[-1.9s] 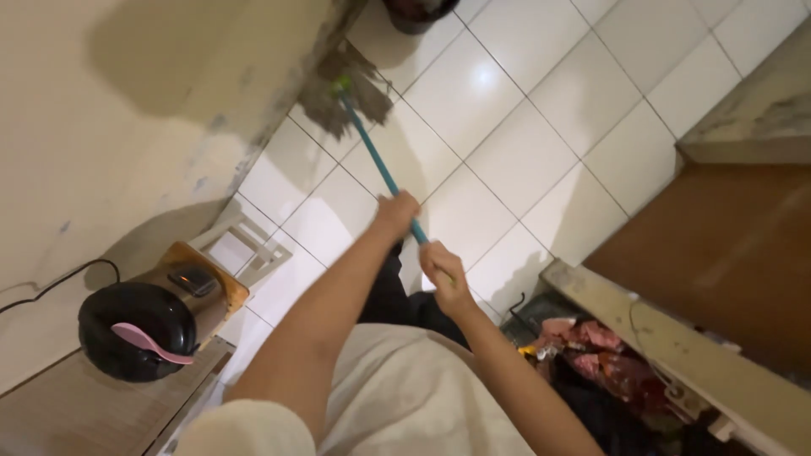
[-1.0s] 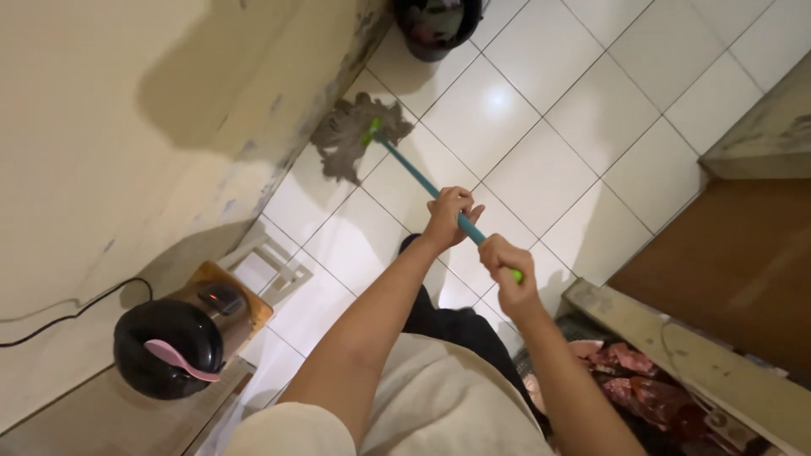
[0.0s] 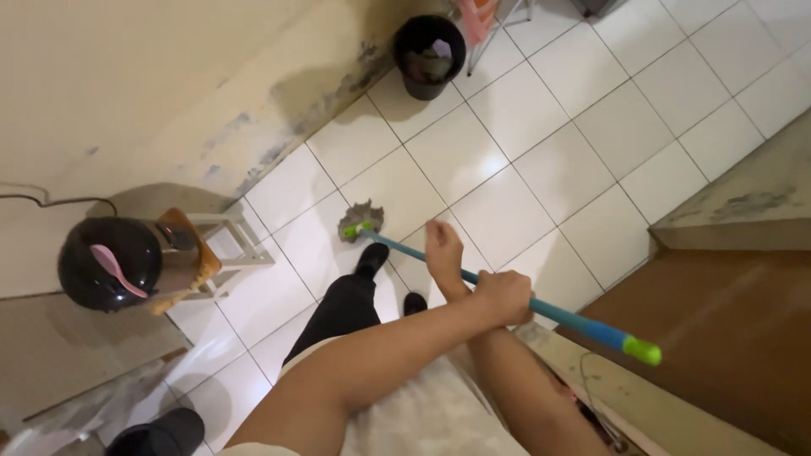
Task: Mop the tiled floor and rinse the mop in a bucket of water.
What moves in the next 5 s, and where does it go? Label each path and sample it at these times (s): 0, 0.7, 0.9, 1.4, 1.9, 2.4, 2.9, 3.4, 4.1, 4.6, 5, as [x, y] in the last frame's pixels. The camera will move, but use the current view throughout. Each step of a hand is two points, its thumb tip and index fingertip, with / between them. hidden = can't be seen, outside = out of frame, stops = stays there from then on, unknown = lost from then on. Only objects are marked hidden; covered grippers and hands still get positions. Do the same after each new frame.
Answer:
string mop with blue handle and green head: [471, 276] [472, 294] [464, 290] [370, 374] outside outside outside outside outside outside outside
left hand: [524, 309]/[519, 307] [401, 268]/[395, 262] [349, 308]/[329, 319] [297, 390]/[263, 385] outside outside outside outside outside outside outside
right hand: [436, 221]/[423, 230] [441, 302]/[443, 296] [444, 320]/[441, 308] [344, 395]/[349, 384] outside outside outside outside outside outside outside/[155, 455]

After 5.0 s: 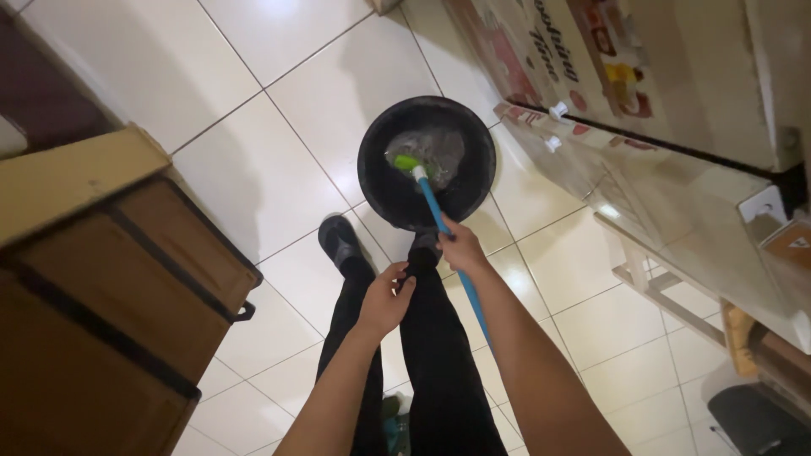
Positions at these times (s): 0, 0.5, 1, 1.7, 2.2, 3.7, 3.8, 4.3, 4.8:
string mop with blue handle and green head: [444, 231] [447, 267] [464, 278] [465, 276] [470, 304] [457, 318] [452, 323] [454, 314] [464, 329]
left hand: [414, 279]/[405, 262] [421, 286]/[419, 274] [439, 299]/[439, 284] [429, 275]/[424, 263] [436, 285]/[436, 274] [461, 283]/[457, 296] [456, 289]/[453, 303] [474, 329]/[475, 346] [497, 374]/[496, 390]
right hand: [441, 233]/[439, 213] [440, 272]/[444, 239] [469, 312]/[474, 278] [444, 240]/[454, 213] [475, 366]/[485, 316] [479, 409]/[483, 352] [491, 395]/[478, 355] [466, 265]/[444, 264] [505, 235]/[425, 228]

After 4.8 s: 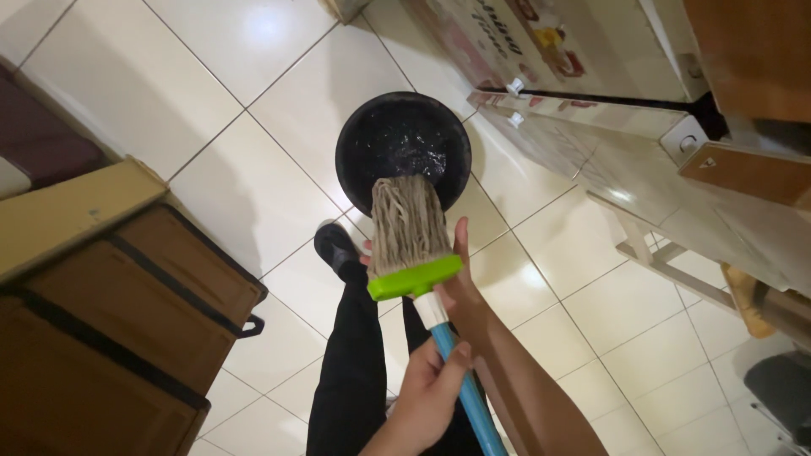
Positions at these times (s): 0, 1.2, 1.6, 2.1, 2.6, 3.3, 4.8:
string mop with blue handle and green head: [431, 310] [428, 301] [443, 309] [428, 300] [433, 280] [444, 260] [441, 282]
left hand: [464, 349]/[466, 365] [388, 220]/[429, 221] [367, 165]/[412, 151] [408, 143]/[424, 163] [416, 143]/[414, 144] [411, 135]/[406, 136] [423, 127]/[430, 145]
right hand: [464, 215]/[387, 218] [451, 203]/[409, 205] [472, 221]/[409, 188] [444, 202]/[396, 208] [405, 193]/[400, 206] [401, 189]/[411, 189] [455, 191]/[403, 206]

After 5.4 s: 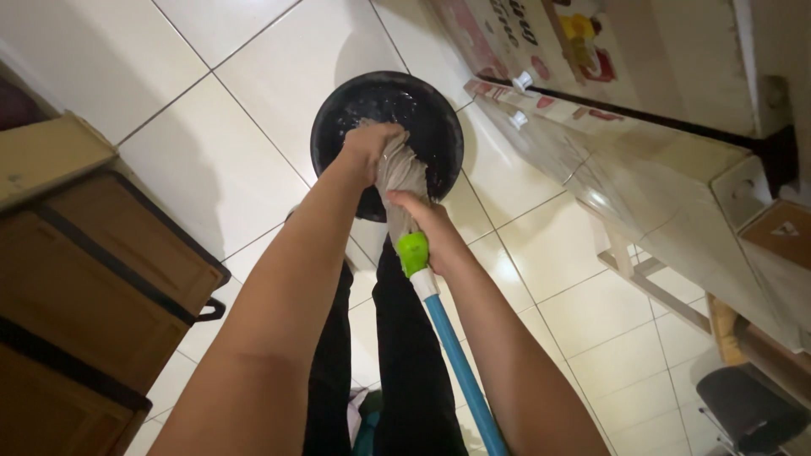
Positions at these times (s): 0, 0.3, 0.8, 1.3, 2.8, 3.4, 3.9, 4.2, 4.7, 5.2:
string mop with blue handle and green head: [423, 281] [419, 271] [415, 271] [399, 258] [423, 250] [402, 247] [412, 271] [416, 265] [408, 265] [402, 285]
left hand: [400, 127]/[405, 132] [391, 135]/[389, 133] [387, 123]/[375, 125] [376, 149]/[380, 152] [356, 211]/[359, 201] [375, 207]/[383, 205] [410, 249]/[409, 234] [399, 235]/[393, 218] [398, 223]/[397, 236] [413, 277]/[410, 275]
right hand: [393, 193]/[391, 206] [386, 194]/[394, 201] [381, 192]/[403, 202] [408, 183]/[384, 188] [396, 201]/[398, 172] [390, 239]/[397, 204] [406, 290]/[418, 251] [403, 249]/[406, 219] [404, 292]/[413, 259] [444, 275]/[422, 269]

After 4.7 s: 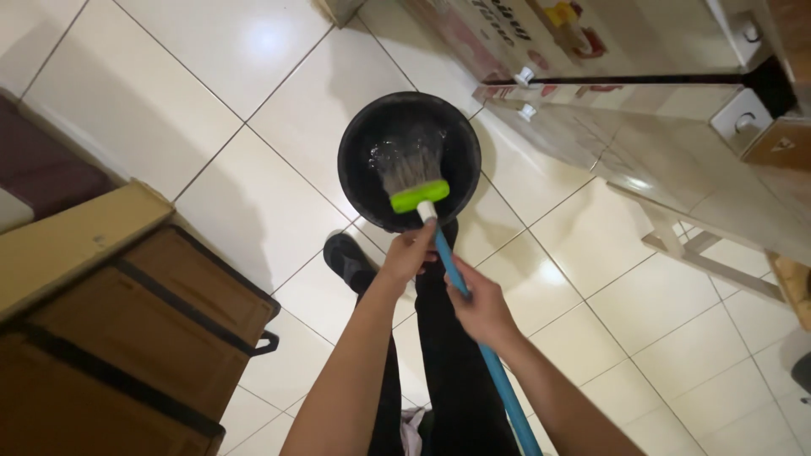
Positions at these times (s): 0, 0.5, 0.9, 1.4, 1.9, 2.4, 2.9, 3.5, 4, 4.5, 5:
string mop with blue handle and green head: [449, 262] [446, 278] [462, 288] [456, 279] [457, 307] [451, 287] [455, 258] [449, 255] [457, 271] [466, 296] [456, 267]
left hand: [433, 224]/[435, 237] [455, 270]/[453, 269] [489, 314]/[485, 303] [397, 293]/[430, 305] [387, 183]/[422, 159] [436, 148]/[438, 151] [435, 132]/[427, 136] [421, 132]/[371, 119] [374, 144]/[413, 140] [417, 140]/[428, 130] [441, 140]/[438, 142]
right hand: [448, 286]/[452, 254] [485, 264]/[463, 263] [492, 199]/[403, 197] [457, 198]/[418, 195] [464, 225]/[402, 208] [429, 206]/[416, 223] [421, 181]/[424, 185] [408, 183]/[436, 182] [452, 185]/[405, 199] [483, 210]/[438, 233] [433, 186]/[422, 206]

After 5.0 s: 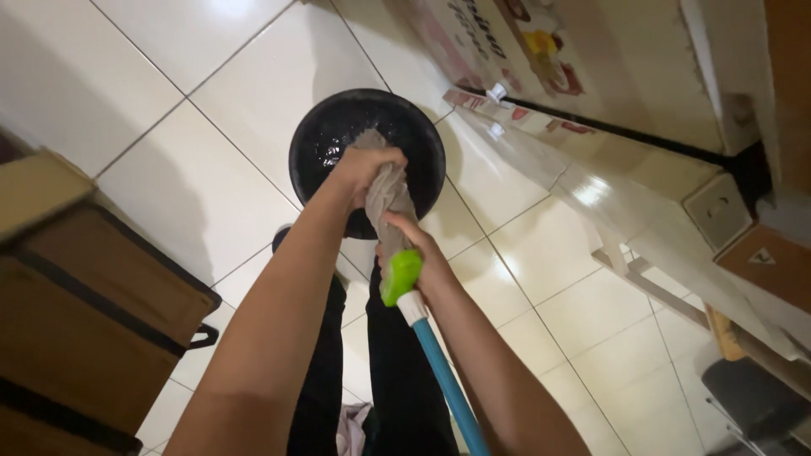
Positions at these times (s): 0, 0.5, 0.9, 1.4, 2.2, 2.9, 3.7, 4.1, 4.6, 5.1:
string mop with blue handle and green head: [408, 298] [412, 275] [415, 275] [420, 275] outside outside outside outside outside outside
left hand: [403, 160]/[400, 160] [384, 142]/[373, 141] [378, 149]/[369, 139] [377, 164]/[362, 146] [290, 363]/[326, 355] unknown
right hand: [389, 213]/[378, 229] [379, 198]/[388, 204] [370, 204]/[396, 208] [367, 216]/[399, 205] [408, 352]/[343, 340] outside outside outside outside outside

